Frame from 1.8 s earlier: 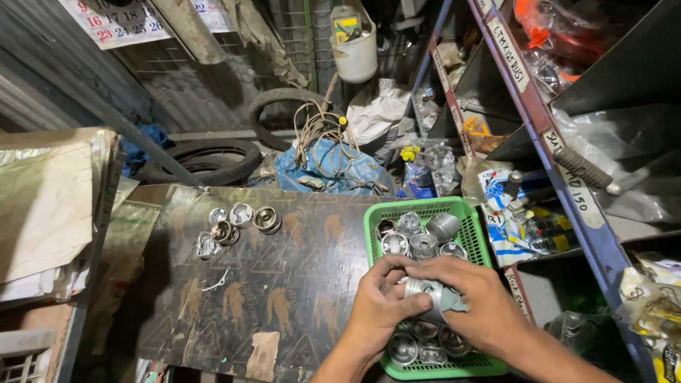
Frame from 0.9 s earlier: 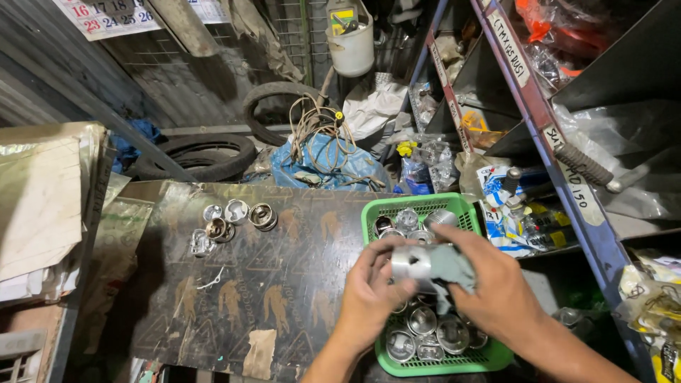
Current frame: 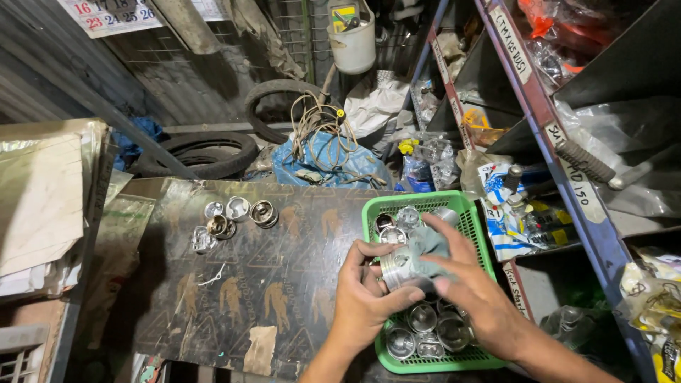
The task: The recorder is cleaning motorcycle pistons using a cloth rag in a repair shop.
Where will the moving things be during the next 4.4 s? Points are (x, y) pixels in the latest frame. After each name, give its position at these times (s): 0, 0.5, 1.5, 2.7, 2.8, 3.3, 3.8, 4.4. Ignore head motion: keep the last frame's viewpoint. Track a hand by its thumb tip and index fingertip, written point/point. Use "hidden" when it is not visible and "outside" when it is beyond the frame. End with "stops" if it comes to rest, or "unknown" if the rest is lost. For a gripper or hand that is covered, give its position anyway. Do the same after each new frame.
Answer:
silver metal piston: (403, 271) (411, 287) (402, 285) (402, 289) (406, 293) (404, 294) (399, 293) (401, 287)
grey-green cloth rag: (429, 253) (442, 290) (431, 283) (430, 291) (434, 294) (432, 297) (429, 298) (433, 289)
left hand: (414, 295)/(384, 254) (415, 314)/(397, 270) (411, 313)/(393, 272) (406, 317)/(379, 287) (410, 322)/(384, 291) (409, 323)/(383, 291) (407, 321)/(389, 280) (410, 314)/(387, 279)
right hand: (439, 289)/(410, 263) (412, 325)/(406, 262) (406, 330)/(403, 313) (405, 330)/(397, 308) (409, 336)/(397, 301) (412, 340)/(396, 308) (404, 333)/(388, 315) (413, 325)/(422, 317)

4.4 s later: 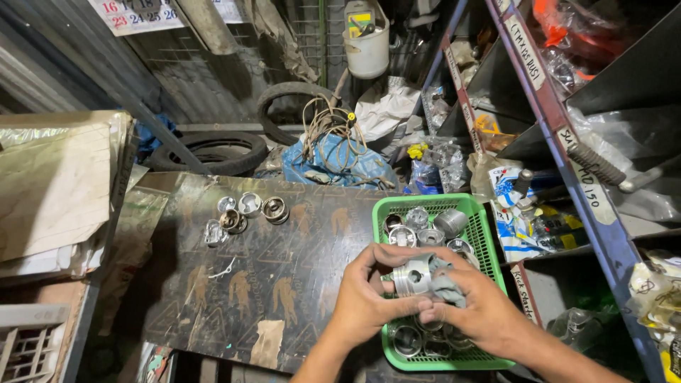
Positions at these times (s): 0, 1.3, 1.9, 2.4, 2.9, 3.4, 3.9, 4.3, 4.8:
silver metal piston: (413, 280) (410, 266) (433, 290) (446, 290) (431, 281) (435, 290) (429, 284) (437, 300) (418, 300)
grey-green cloth rag: (445, 283) (453, 271) (460, 302) hidden hidden hidden hidden hidden hidden
left hand: (423, 306)/(400, 271) (409, 271)/(400, 242) (437, 286)/(436, 260) (455, 291)/(453, 266) (428, 260)/(437, 256) (445, 279)/(442, 266) (431, 267)/(437, 264) (445, 295)/(441, 276) (421, 298)/(422, 279)
right hand: (424, 318)/(433, 310) (444, 290)/(421, 259) (438, 297)/(433, 245) (436, 296)/(440, 255) (433, 286)/(425, 243) (430, 294)/(423, 256) (425, 292)/(415, 253) (432, 298)/(420, 264) (427, 307)/(400, 269)

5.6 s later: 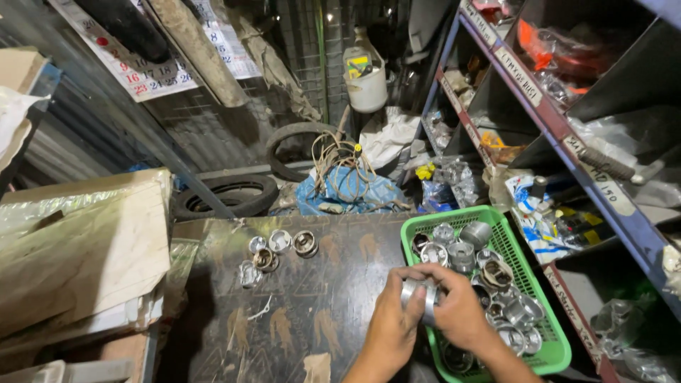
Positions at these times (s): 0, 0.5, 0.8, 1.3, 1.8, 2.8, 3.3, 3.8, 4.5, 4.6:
silver metal piston: (420, 299) (412, 300) (412, 307) (415, 309) (412, 306) (404, 303) stops
left hand: (422, 291)/(421, 281) (411, 289)/(408, 278) (409, 296)/(408, 287) (410, 295)/(410, 291) (410, 295)/(407, 287) (396, 288)/(400, 287) (399, 290)/(397, 287) (394, 290)/(397, 287) (397, 288)/(396, 283) (400, 289)/(398, 284)
right hand: (416, 303)/(408, 273) (413, 302)/(404, 280) (413, 306)/(408, 290) (409, 309)/(404, 283) (402, 300)/(405, 279) (401, 302)/(408, 286) (397, 300)/(405, 286) (397, 294)/(409, 281) (398, 296)/(405, 278) (397, 293)/(403, 281)

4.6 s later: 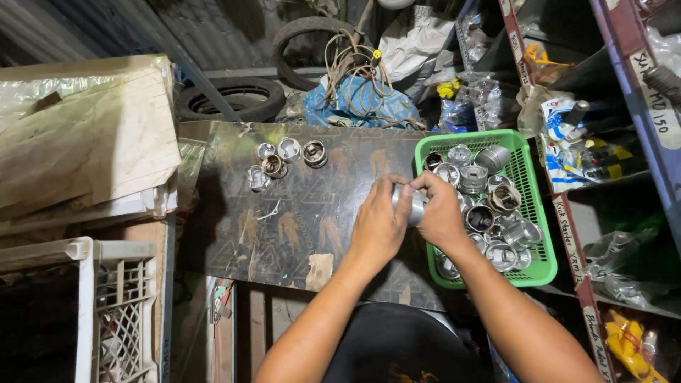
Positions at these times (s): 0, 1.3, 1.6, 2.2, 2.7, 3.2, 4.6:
silver metal piston: (410, 204) (413, 200) (412, 204) (410, 201) (409, 203) (397, 195) (399, 202)
left hand: (407, 187)/(404, 186) (406, 181)/(409, 182) (406, 183)/(414, 182) (401, 178)/(414, 178) (402, 185)/(413, 181) (376, 171)/(400, 176) (394, 183)/(402, 183)
right hand: (400, 199)/(408, 188) (410, 205)/(404, 204) (411, 207)/(420, 221) (425, 206)/(425, 215) (414, 207)/(417, 223) (423, 213)/(421, 223) (405, 205)/(402, 206)

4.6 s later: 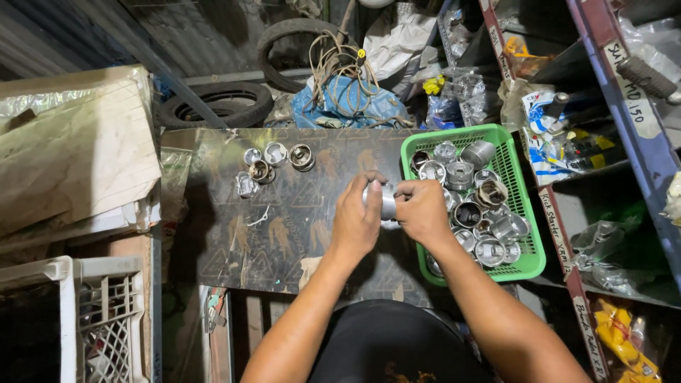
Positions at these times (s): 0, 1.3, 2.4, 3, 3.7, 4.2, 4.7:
silver metal piston: (382, 201) (386, 208) (443, 210) (449, 204) (445, 182) (471, 196) (454, 178)
grey-green cloth rag: (392, 222) (414, 191) (477, 217) (469, 216) (500, 162) (496, 181) (499, 163)
left hand: (374, 183)/(384, 183) (375, 185)/(388, 191) (451, 235)/(430, 193) (456, 233)/(449, 193) (458, 205)/(444, 169) (489, 228)/(462, 168) (451, 192)/(435, 164)
right hand: (389, 204)/(386, 205) (434, 206)/(441, 199) (478, 231)/(466, 199) (467, 232)/(453, 201) (513, 169)/(518, 156) (503, 184)/(483, 177) (508, 178)/(504, 148)

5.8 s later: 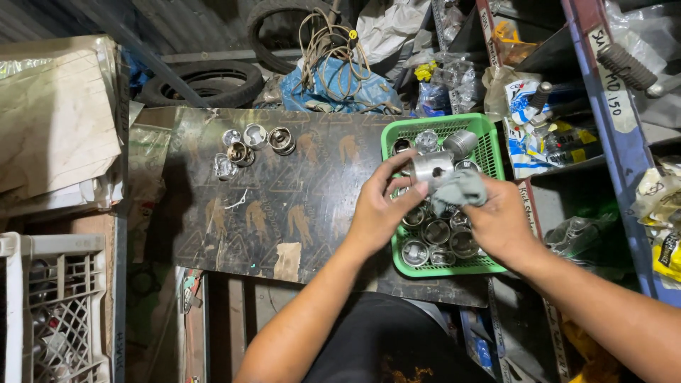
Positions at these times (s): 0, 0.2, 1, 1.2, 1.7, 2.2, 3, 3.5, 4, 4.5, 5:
silver metal piston: (432, 170) (423, 172) (429, 186) (432, 189) (424, 181) (432, 189) (429, 207) (414, 181) (420, 209) (428, 210) (420, 201)
grey-green cloth rag: (459, 191) (454, 192) (452, 208) (454, 210) (457, 206) (464, 196) (461, 213) (442, 211) (432, 194) (445, 201) (439, 195)
left hand: (427, 188)/(413, 154) (427, 198)/(403, 155) (433, 206)/(419, 157) (436, 212)/(425, 163) (436, 217)/(418, 151) (425, 221)/(427, 157) (436, 238)/(422, 176) (413, 200)/(393, 155) (432, 219)/(403, 165) (449, 226)/(429, 174) (436, 222)/(408, 161)
right hand: (454, 202)/(442, 188) (443, 210)/(442, 177) (433, 221)/(435, 202) (440, 214)/(437, 199) (450, 201)/(446, 191) (434, 214)/(452, 161) (438, 209)/(456, 179) (463, 225)/(435, 168) (424, 218)/(425, 175) (424, 214)/(425, 192) (428, 221)/(422, 174)

